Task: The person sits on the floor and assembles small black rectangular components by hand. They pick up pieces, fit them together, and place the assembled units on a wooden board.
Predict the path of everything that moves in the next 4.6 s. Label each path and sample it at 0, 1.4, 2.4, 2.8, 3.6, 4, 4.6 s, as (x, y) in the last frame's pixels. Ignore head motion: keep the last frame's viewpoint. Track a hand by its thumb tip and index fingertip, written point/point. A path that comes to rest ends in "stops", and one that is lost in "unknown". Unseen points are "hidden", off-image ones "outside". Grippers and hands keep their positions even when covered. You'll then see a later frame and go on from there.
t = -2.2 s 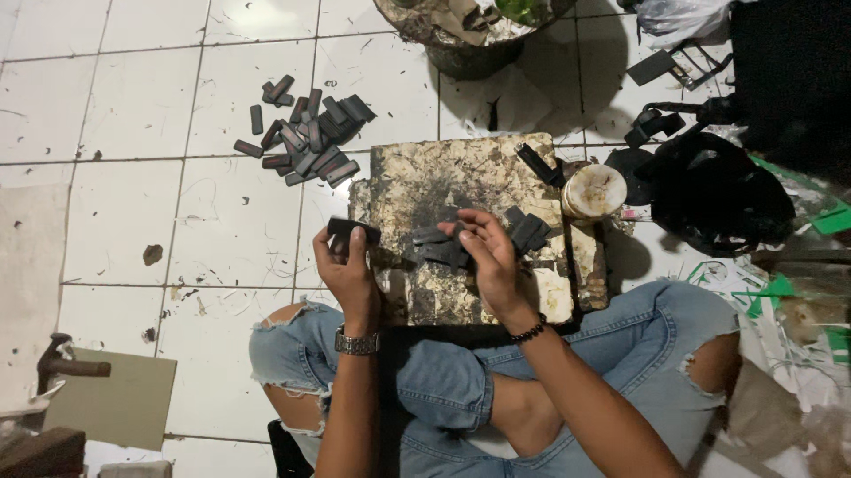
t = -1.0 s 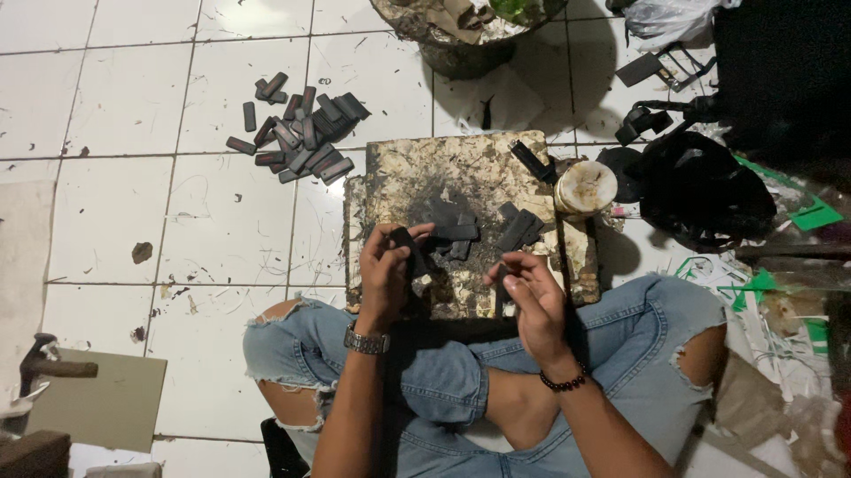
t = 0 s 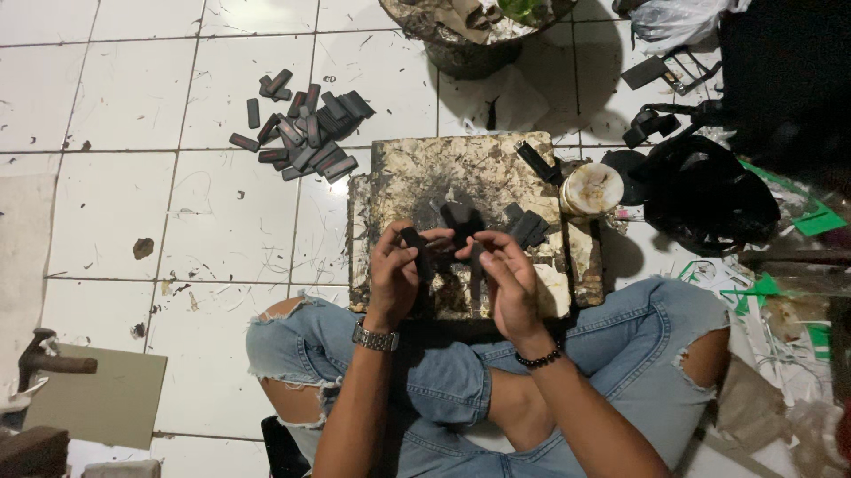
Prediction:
black rectangular casing piece: (418, 250) (361, 246) (460, 266) (453, 268) (438, 272) (467, 264) (438, 248)
flat black rectangular cover piece: (476, 271) (433, 262) (507, 279) (508, 281) (495, 275) (515, 280) (605, 255)
thick black rectangular unit: (455, 219) (476, 179) stops
thick black rectangular unit: (471, 226) (503, 180) stops
flat dark gray rectangular strips: (428, 216) (416, 226) (385, 243) stops
left hand: (418, 248)/(413, 236) (354, 243)/(346, 234) (457, 269)/(449, 257) (464, 278)/(468, 277) (451, 261)/(454, 255) (454, 280)/(466, 272) (450, 259)/(425, 227)
right hand: (485, 254)/(478, 236) (434, 244)/(433, 229) (518, 265)/(511, 252) (516, 271)/(507, 261) (489, 279)/(499, 266) (520, 266)/(520, 254) (619, 244)/(620, 234)

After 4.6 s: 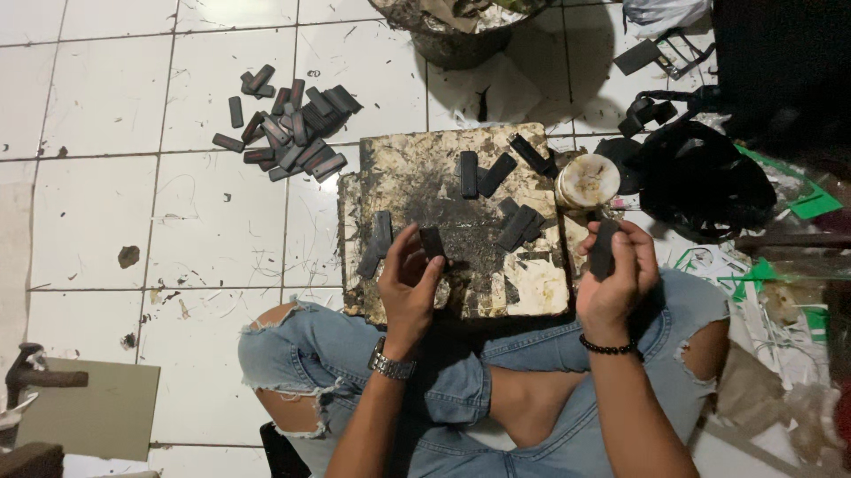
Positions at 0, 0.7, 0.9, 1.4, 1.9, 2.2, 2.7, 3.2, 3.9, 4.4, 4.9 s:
black rectangular casing piece: (432, 247) (461, 265) (459, 264) (465, 268) (466, 270) (468, 269) (476, 261) stops
flat black rectangular cover piece: (604, 248) (490, 273) (487, 273) (480, 269) (472, 272) (473, 270) (481, 261) stops
left hand: (445, 257)/(418, 225) (466, 268)/(452, 238) (463, 267)/(451, 236) (471, 276)/(465, 250) (464, 269)/(456, 249) (465, 273)/(457, 255) (473, 272)/(471, 261) (476, 269)/(475, 262) (476, 267)/(473, 259) stops
right hand: (618, 237)/(618, 227) (502, 268)/(496, 256) (500, 267)/(493, 255) (497, 267)/(494, 254) (482, 274)/(480, 260) stops

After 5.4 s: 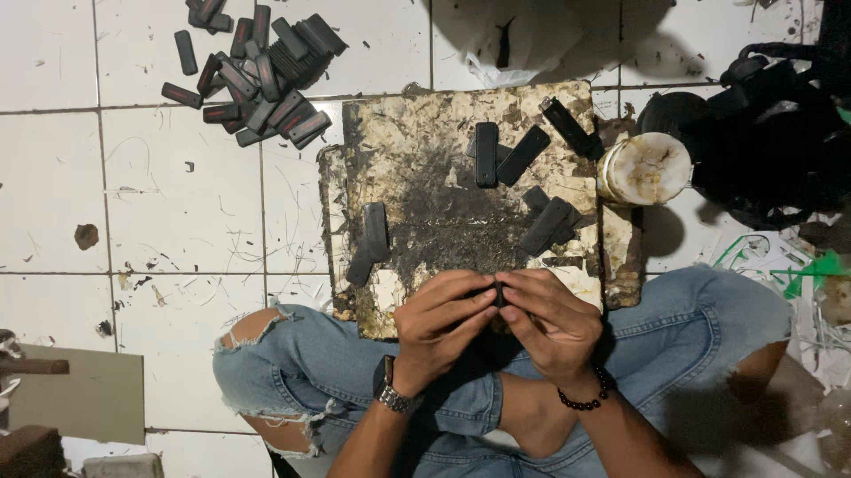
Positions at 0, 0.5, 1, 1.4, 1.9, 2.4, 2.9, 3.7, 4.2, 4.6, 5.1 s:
black rectangular casing piece: (497, 296) (499, 297) (502, 302) (502, 303) (502, 301) (500, 298) (493, 293) (487, 270) (519, 283) (522, 293) (502, 299)
flat black rectangular cover piece: (501, 296) (502, 298) (504, 302) (505, 303) (505, 301) (503, 298) (497, 293) (491, 277) (522, 285) (525, 293) (506, 299)
left hand: (496, 305)/(495, 296) (498, 307)/(497, 295) (498, 313)/(499, 305) (495, 318)/(501, 303) (495, 317)/(501, 299) (497, 309)/(501, 293) (493, 300)/(493, 282) (456, 283)/(445, 250) (512, 319)/(499, 302) (505, 314)/(489, 291) (506, 311)/(494, 285)
right hand: (502, 305)/(503, 293) (504, 310)/(505, 300) (504, 314)/(504, 299) (513, 321)/(507, 300) (514, 313)/(507, 300) (506, 305)/(507, 290) (501, 298)/(498, 280) (511, 304)/(545, 251) (550, 282)/(561, 258) (529, 290)/(540, 267) (511, 310)/(519, 288)

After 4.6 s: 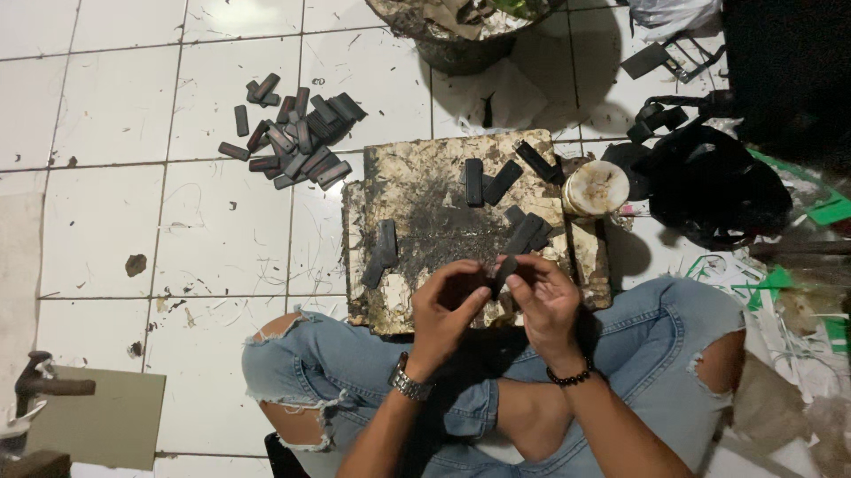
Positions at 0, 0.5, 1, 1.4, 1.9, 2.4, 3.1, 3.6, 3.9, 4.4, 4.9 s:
flat black rectangular cover piece: (505, 276) (489, 278) (490, 276) (490, 274) (489, 275) (489, 274) (490, 274) (491, 275) (492, 276) (489, 274) (489, 284)
left hand: (489, 290)/(476, 271) (490, 287)/(479, 265) (483, 285)/(482, 266) (483, 284)/(482, 264) (485, 285)/(485, 265) (483, 285)/(484, 269) (483, 286)/(488, 270) (484, 286)/(487, 269) (482, 286)/(488, 267) (484, 283)/(476, 254) (472, 282)/(469, 274)
right hand: (509, 277)/(518, 260) (495, 288)/(499, 270) stops

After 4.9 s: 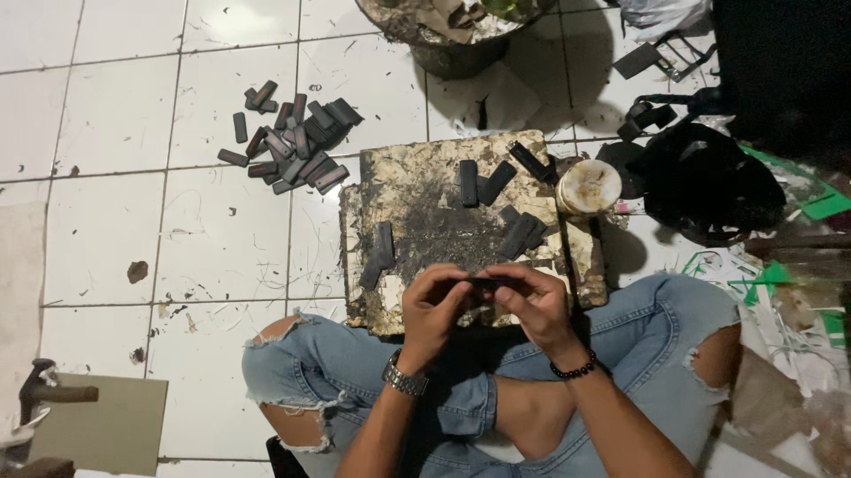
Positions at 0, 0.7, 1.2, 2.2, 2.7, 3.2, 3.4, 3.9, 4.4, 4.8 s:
right hand: (495, 288)/(489, 273) (492, 288)/(491, 280) (489, 287)/(491, 281) (483, 290)/(484, 283) (507, 275)/(506, 260) (491, 288)/(491, 277) (488, 290)/(489, 277) (488, 287)/(491, 279) (488, 287)/(489, 284) (489, 288)/(493, 285)

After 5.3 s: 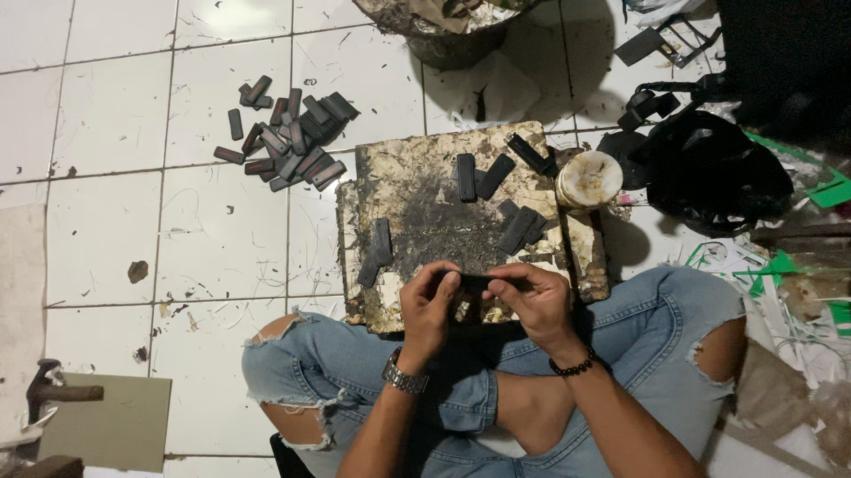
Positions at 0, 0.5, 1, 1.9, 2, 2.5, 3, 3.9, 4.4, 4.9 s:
left hand: (454, 271)/(457, 270) (460, 274)/(467, 272) (452, 278)/(466, 289) (480, 285)/(478, 284) (476, 282)/(473, 278) (477, 283)/(474, 283) (450, 271)/(460, 273) (475, 285)/(474, 280) (466, 277)/(468, 276) (468, 281)/(468, 276)

